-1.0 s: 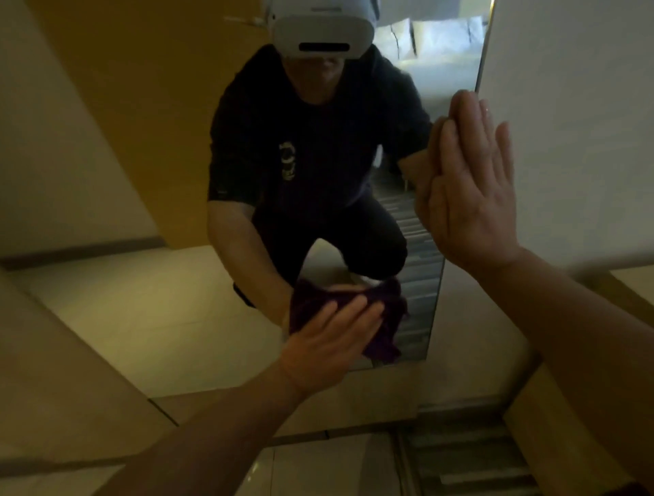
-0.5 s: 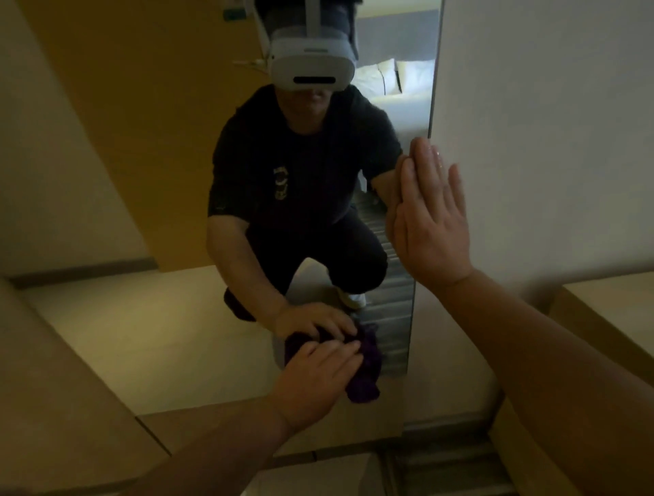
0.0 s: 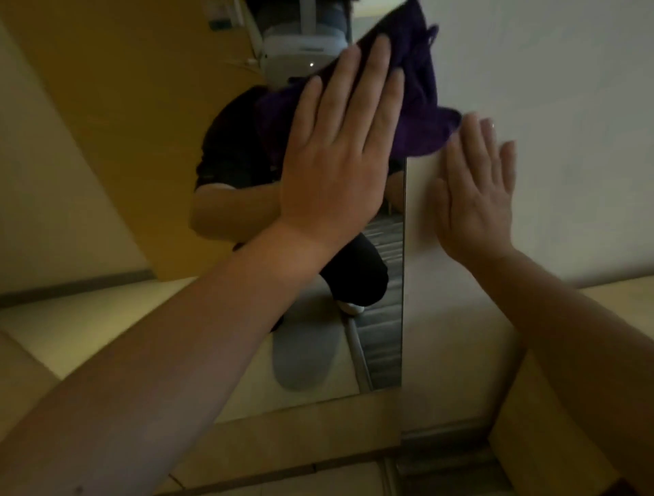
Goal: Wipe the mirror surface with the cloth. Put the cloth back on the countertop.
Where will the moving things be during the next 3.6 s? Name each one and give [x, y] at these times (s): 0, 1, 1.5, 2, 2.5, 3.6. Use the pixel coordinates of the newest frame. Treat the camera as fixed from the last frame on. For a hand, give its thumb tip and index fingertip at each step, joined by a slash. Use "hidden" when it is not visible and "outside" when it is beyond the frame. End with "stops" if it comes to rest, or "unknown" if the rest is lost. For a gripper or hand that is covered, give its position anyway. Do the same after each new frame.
purple cloth: [383, 97] [332, 418] [327, 365] hidden hidden outside
left hand: [380, 122]/[392, 70] [329, 441]/[342, 426] [303, 354]/[344, 334] unknown
right hand: [445, 171]/[461, 125] [440, 199]/[457, 154] [382, 220]/[401, 178] unknown

